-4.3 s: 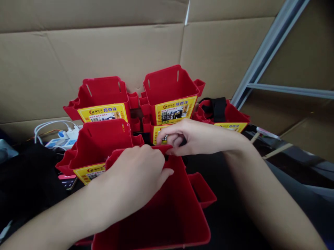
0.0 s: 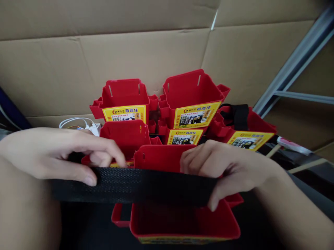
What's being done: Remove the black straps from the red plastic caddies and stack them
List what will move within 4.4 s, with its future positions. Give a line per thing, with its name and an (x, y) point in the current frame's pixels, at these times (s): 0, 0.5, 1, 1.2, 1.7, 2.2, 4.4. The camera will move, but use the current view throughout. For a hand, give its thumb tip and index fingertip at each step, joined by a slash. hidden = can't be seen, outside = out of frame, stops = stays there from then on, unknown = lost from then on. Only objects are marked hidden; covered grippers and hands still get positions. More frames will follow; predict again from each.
red plastic caddy with yellow label: (180, 205) (180, 205) (180, 205) (180, 205) (180, 205) (167, 197) (178, 196)
black strap with metal rings: (141, 185) (173, 177) (167, 181) (173, 181) (172, 183) (161, 171) (166, 180)
left hand: (105, 175)/(115, 173) (144, 172)/(136, 173) (108, 142)/(105, 145) (163, 174)/(160, 177) (158, 168)/(155, 170) (136, 151)/(136, 149) (97, 132)/(109, 137)
right hand: (212, 209)/(214, 207) (206, 187)/(184, 187) (255, 101)/(196, 150) (172, 188)/(150, 145) (183, 183)/(165, 157) (155, 165)/(169, 182) (169, 148)/(157, 146)

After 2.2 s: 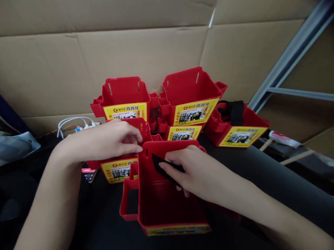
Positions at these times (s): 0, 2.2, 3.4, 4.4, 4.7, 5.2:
red plastic caddy with yellow label: (172, 191) (182, 190) (182, 190) (181, 189) (184, 189) (179, 184)
black strap with metal rings: (166, 167) (169, 176) (128, 137) (131, 147) (127, 138) (144, 121)
left hand: (141, 148)/(139, 146) (99, 131)/(112, 136) (115, 120)/(107, 128) (121, 146)/(117, 147) (119, 130)/(116, 130) (121, 126)/(130, 129)
right hand: (160, 161)/(174, 177) (172, 144)/(160, 143) (171, 153)/(163, 148) (171, 151)/(162, 147) (171, 143)/(159, 140) (144, 126)/(144, 126)

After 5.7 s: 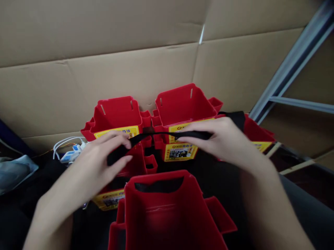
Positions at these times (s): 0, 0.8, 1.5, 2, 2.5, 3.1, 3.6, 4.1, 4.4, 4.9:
black strap with metal rings: (154, 134) (154, 147) (131, 131) (128, 130) (128, 176) (105, 139) (108, 142) (111, 146) (149, 149) (140, 145)
left hand: (129, 156)/(130, 147) (147, 150)/(147, 155) (125, 139)/(126, 144) (126, 142)/(126, 142) (128, 179)/(132, 185) (107, 145)/(99, 154) (112, 134)/(117, 142) (118, 135)/(120, 141) (148, 145)/(137, 149) (131, 127)/(121, 138)
right hand: (181, 140)/(180, 137) (159, 149)/(161, 151) unknown

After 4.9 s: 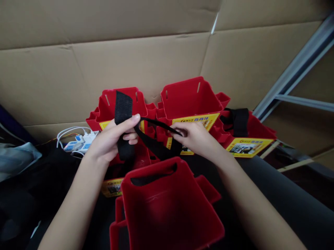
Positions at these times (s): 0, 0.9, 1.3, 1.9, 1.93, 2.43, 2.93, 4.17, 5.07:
black strap with metal rings: (146, 135) (154, 118) (150, 143) (148, 142) (148, 140) (150, 129) (124, 125) (155, 133) (150, 136)
left hand: (141, 115)/(129, 127) (150, 176)/(147, 174) (137, 133)/(133, 132) (144, 119)/(143, 114) (142, 117)/(140, 113) (145, 120)/(144, 115) (56, 87)/(54, 78) (151, 125)/(151, 137) (157, 130)/(150, 130)
right hand: (173, 133)/(171, 134) (182, 128)/(173, 126) (190, 128)/(179, 122) (166, 152)/(162, 144) (166, 158)/(162, 153) (159, 143)/(153, 143) (180, 151)/(186, 159) (159, 136)/(156, 129) (164, 133)/(152, 124)

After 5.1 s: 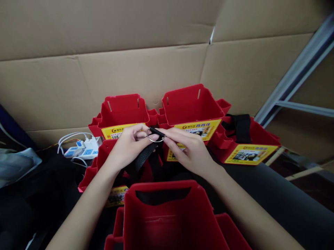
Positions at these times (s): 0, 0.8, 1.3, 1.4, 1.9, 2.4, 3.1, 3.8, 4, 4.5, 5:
black strap with metal rings: (152, 142) (153, 146) (156, 144) (157, 139) (155, 146) (157, 146) (155, 147) (166, 150) (158, 153) (162, 151) (164, 153)
left hand: (159, 136)/(152, 136) (159, 142)/(154, 137) (148, 144)/(153, 136) (144, 143)/(149, 135) (150, 144)/(161, 136) (149, 147)/(161, 143) (149, 146)/(164, 140) (145, 150)/(163, 146) (148, 153)/(167, 147) (151, 149)/(168, 132) (158, 150)/(155, 148)
right hand: (167, 139)/(154, 130) (160, 144)/(163, 140) (164, 140)/(168, 143) (170, 134)/(174, 135) (160, 143)/(167, 141) (164, 144)/(162, 139) (164, 146)/(162, 139) (199, 131)/(199, 128) (159, 155)/(163, 151) (158, 146)/(159, 134) (160, 147)/(161, 146)

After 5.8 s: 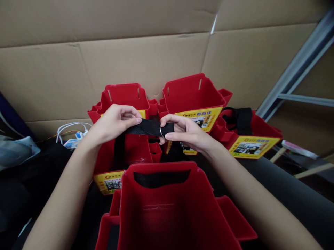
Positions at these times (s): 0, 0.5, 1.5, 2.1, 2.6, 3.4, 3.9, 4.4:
red plastic caddy with yellow label: (170, 208) (170, 208) (170, 208) (170, 208) (170, 208) (170, 208) (170, 208) (183, 208)
black strap with metal rings: (152, 128) (154, 131) (159, 131) (157, 177) (161, 169) (172, 188) (162, 187) (192, 183)
left hand: (144, 121)/(142, 121) (144, 129)/(140, 125) (120, 110)/(126, 109) (111, 143)/(110, 153) (144, 133)/(140, 120) (157, 173)/(152, 155) (138, 206)/(144, 212) (130, 249)/(146, 212)
right hand: (166, 136)/(164, 126) (166, 132)/(162, 125) (198, 113)/(192, 122) (199, 148)/(192, 148) (169, 128)/(169, 112) (189, 171)/(189, 163) (183, 183)/(177, 170) outside

